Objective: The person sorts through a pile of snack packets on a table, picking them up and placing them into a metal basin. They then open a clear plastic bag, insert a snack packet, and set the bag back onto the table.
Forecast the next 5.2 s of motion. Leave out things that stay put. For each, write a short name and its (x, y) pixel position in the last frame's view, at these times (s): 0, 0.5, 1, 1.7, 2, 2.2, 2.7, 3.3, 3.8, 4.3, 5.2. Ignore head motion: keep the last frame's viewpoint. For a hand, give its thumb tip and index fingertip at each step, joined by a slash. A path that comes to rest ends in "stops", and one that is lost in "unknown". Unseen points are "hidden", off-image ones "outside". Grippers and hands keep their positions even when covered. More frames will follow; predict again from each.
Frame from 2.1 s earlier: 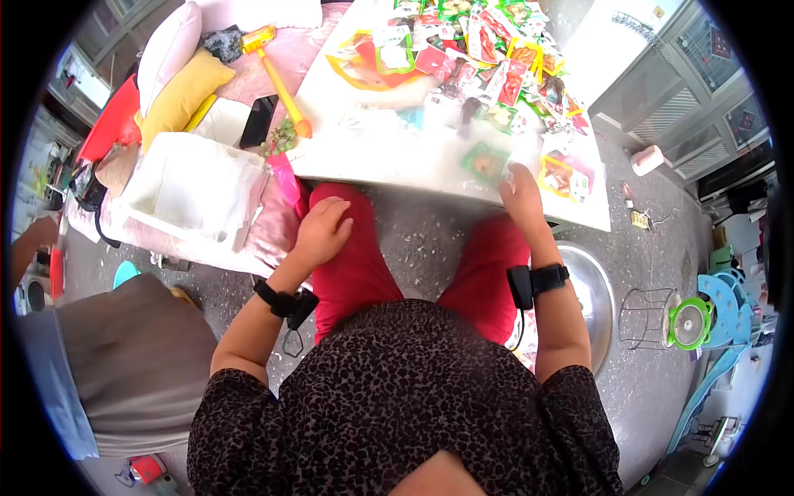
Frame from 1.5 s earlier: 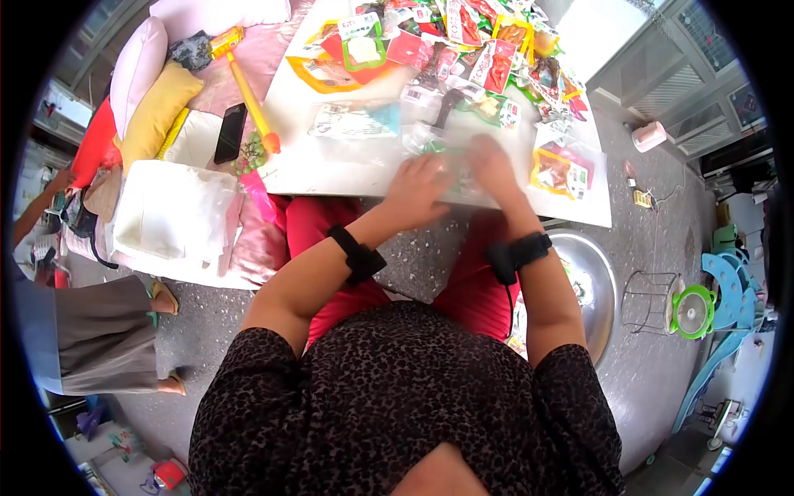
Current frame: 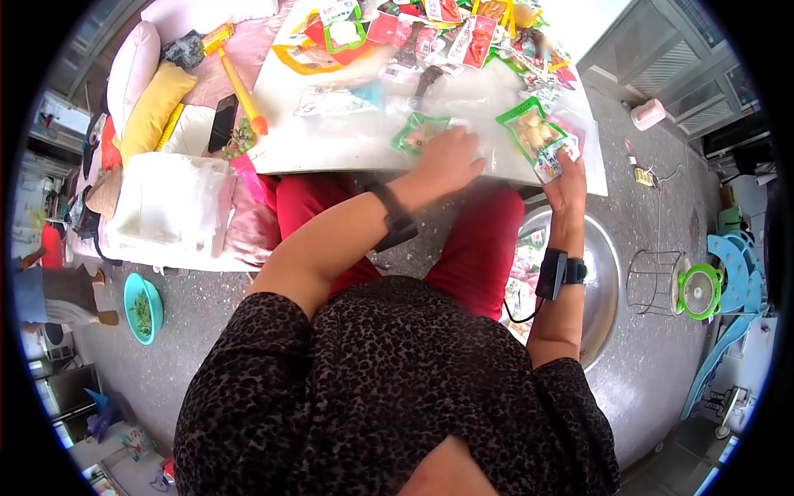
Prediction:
clear plastic bag with green snack packets: (437, 136) (433, 137) (436, 141) (437, 143) (441, 144) (438, 149) (433, 143) (429, 135) (423, 124) stops
green snack packet: (538, 138) (538, 155) (532, 163) (502, 160) (470, 149) (447, 152) (440, 141) (433, 130) (425, 116) stops
left hand: (479, 164)/(471, 146) (471, 161)/(464, 157) (487, 157)/(480, 156) (484, 170)/(479, 167) (485, 173)/(481, 172) (483, 175)/(478, 173) (484, 183)/(480, 179) (477, 179)/(472, 178) (472, 188)/(470, 164) (453, 179)/(448, 136) (450, 177)/(442, 140)
right hand: (560, 146)/(559, 130) (558, 166)/(560, 152) (551, 173)/(553, 158) (519, 166)/(516, 151) (499, 154)/(494, 145) (497, 167)/(488, 162) (483, 160)/(473, 153) (468, 148)/(464, 138) (481, 150)/(475, 146) (525, 123)/(521, 121) (525, 62)/(525, 58)

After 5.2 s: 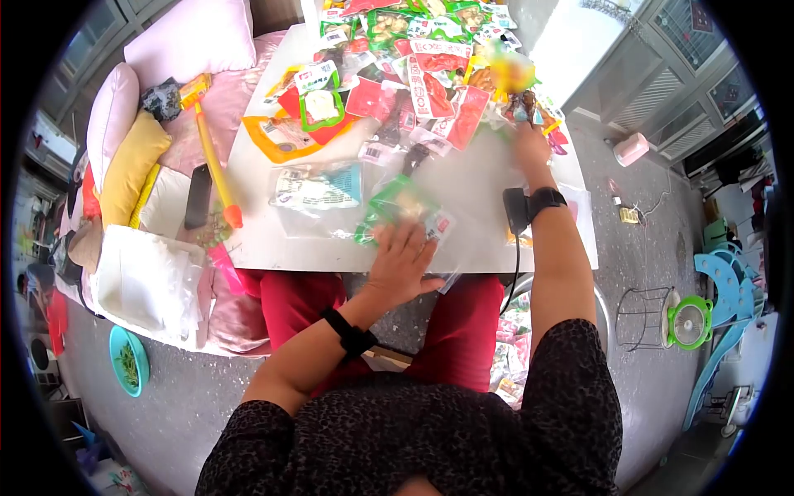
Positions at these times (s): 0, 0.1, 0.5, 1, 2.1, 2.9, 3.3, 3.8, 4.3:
dark snack in clear wrapper: (522, 107) (518, 112) (489, 134) (466, 161) (588, 231) hidden hidden hidden hidden
right hand: (517, 132)/(517, 127) (518, 138)/(515, 133) (482, 158)/(476, 151) (467, 199)/(461, 189) (627, 240)/(620, 228) (570, 352)/(571, 352) (563, 237)/(563, 230) (450, 150)/(451, 146) (417, 158)/(423, 149)

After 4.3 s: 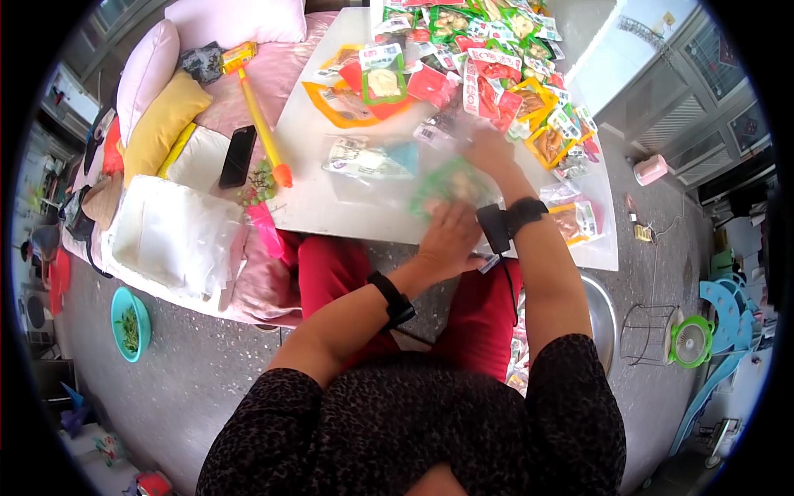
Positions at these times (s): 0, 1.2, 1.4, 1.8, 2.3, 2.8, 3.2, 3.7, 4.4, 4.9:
clear plastic bag with green snack packets: (454, 195) (460, 198) (460, 198) (462, 197) (460, 195) (459, 194) (461, 196) (460, 204) (465, 208) (465, 208)
green snack packet: (462, 186) (467, 188) (467, 187) (467, 184) (465, 184) (465, 181) (466, 185) (467, 193) (477, 202) (477, 202)
green snack packet: hidden (538, 50) (538, 50) (538, 50) (538, 50) (538, 50) (529, 52) (543, 110) (514, 318) (523, 283)
red and white snack packet: (501, 112) (472, 115) (474, 126) stops
left hand: (482, 261)/(481, 225) (482, 260)/(482, 225) (482, 259)/(482, 224) (483, 257)/(481, 224) (481, 257)/(480, 223) (482, 256)/(480, 221) (482, 256)/(480, 223) (479, 264)/(483, 231) (498, 327)/(496, 306) (515, 299)/(514, 290)
right hand: (471, 145)/(475, 138) (482, 135)/(481, 133) (499, 86)/(502, 84) (530, 72)/(543, 76) (529, 67)/(542, 66) (525, 71)/(535, 64) (533, 56)/(537, 58) (577, 104)/(568, 100) (546, 312)/(527, 290) (525, 305)/(524, 292)

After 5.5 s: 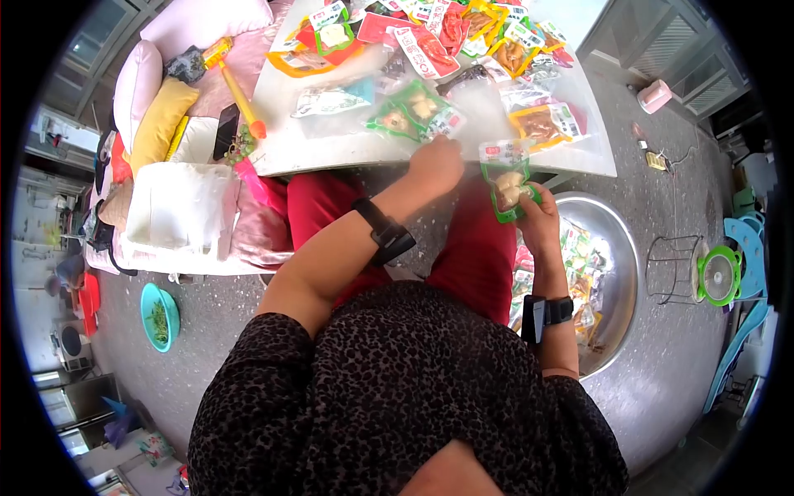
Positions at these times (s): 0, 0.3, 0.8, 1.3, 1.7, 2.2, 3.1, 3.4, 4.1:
clear plastic bag with green snack packets: (419, 117) (420, 118) (426, 126) (426, 130) (423, 130) (423, 130) (586, 254) (571, 292) (551, 271)
green snack packet: (507, 180) (492, 176) (445, 131) (430, 123) (417, 120) (421, 125) (579, 244) hidden hidden
left hand: (455, 157)/(451, 159) (461, 156)/(456, 157) (474, 175)/(469, 171) (468, 179)/(462, 177) (469, 176)/(462, 175) (453, 153)/(456, 147) (464, 216)/(466, 201) (409, 214)/(408, 212) (367, 207)/(366, 200)
right hand: (523, 194)/(523, 183) (506, 181)/(502, 171) (473, 149)/(468, 142) (459, 143)/(451, 135) (464, 142)/(457, 136) (492, 174)/(483, 173) (618, 267)/(610, 262) (600, 305)/(597, 305) (568, 294)/(567, 294)

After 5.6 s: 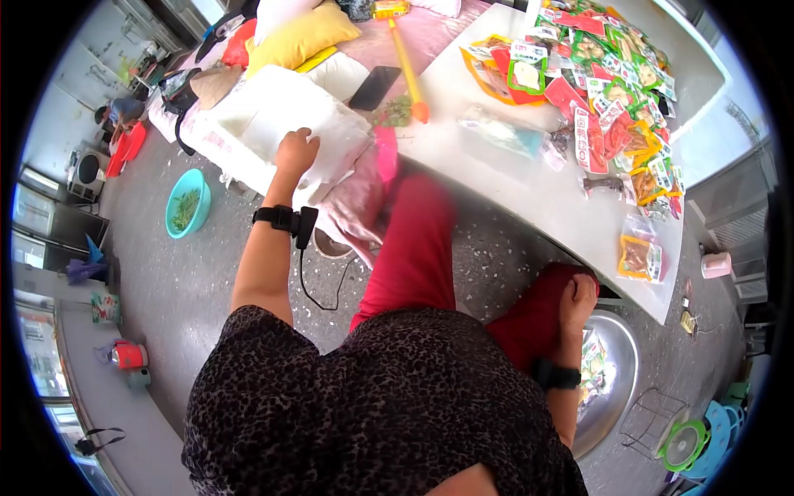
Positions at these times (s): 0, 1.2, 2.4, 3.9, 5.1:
dark snack packet with pink label: (605, 186) (605, 186) (605, 186) (609, 194) (592, 257)
clear plastic bag: (308, 146) (593, 257) (528, 218) (527, 184) (559, 197)
left hand: (312, 138)/(307, 134) (532, 212)/(544, 214) (534, 232)/(530, 237) (536, 215)/(533, 211) (553, 235)/(549, 232)
right hand: (574, 282)/(576, 277) (580, 272)/(567, 253) (544, 224)/(538, 226) (565, 220)/(580, 207) (617, 279)/(614, 274)

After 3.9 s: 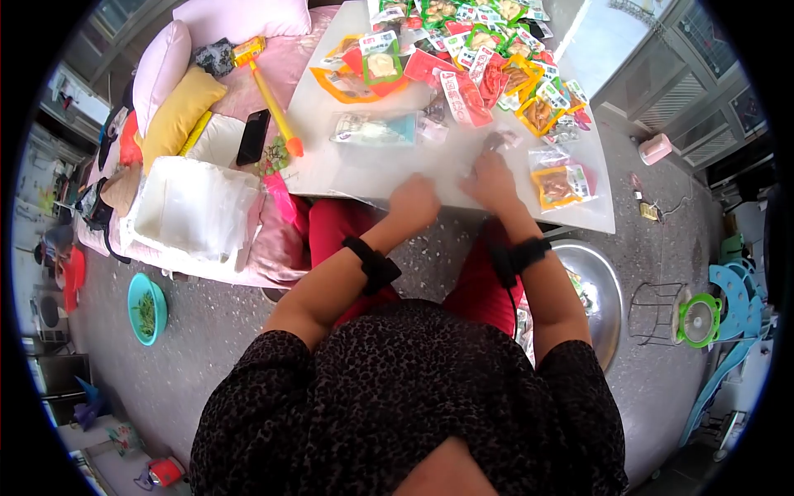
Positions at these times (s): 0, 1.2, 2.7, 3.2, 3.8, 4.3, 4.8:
dark snack packet with pink label: (499, 143) (497, 212) (423, 160) (435, 156) (443, 155) (425, 159) (425, 159)
dark snack packet with pink label: (434, 114) (434, 114) (434, 114) (434, 114) (440, 111) (490, 153) (505, 212)
clear plastic bag: (387, 186) (414, 188) (433, 175) (441, 159) (455, 157) (459, 186) (459, 186)
left hand: (432, 195)/(428, 192) (454, 207)/(450, 205) (469, 208)/(465, 206) (440, 117)/(430, 109) (448, 99)/(435, 95) (463, 156)/(466, 148) (484, 210)/(486, 194)
right hand: (465, 185)/(475, 166) (538, 218)/(533, 214) (471, 188)/(466, 183) (480, 174)/(478, 169) (486, 180)/(484, 175) (532, 175)/(511, 173) (533, 220)/(528, 214)

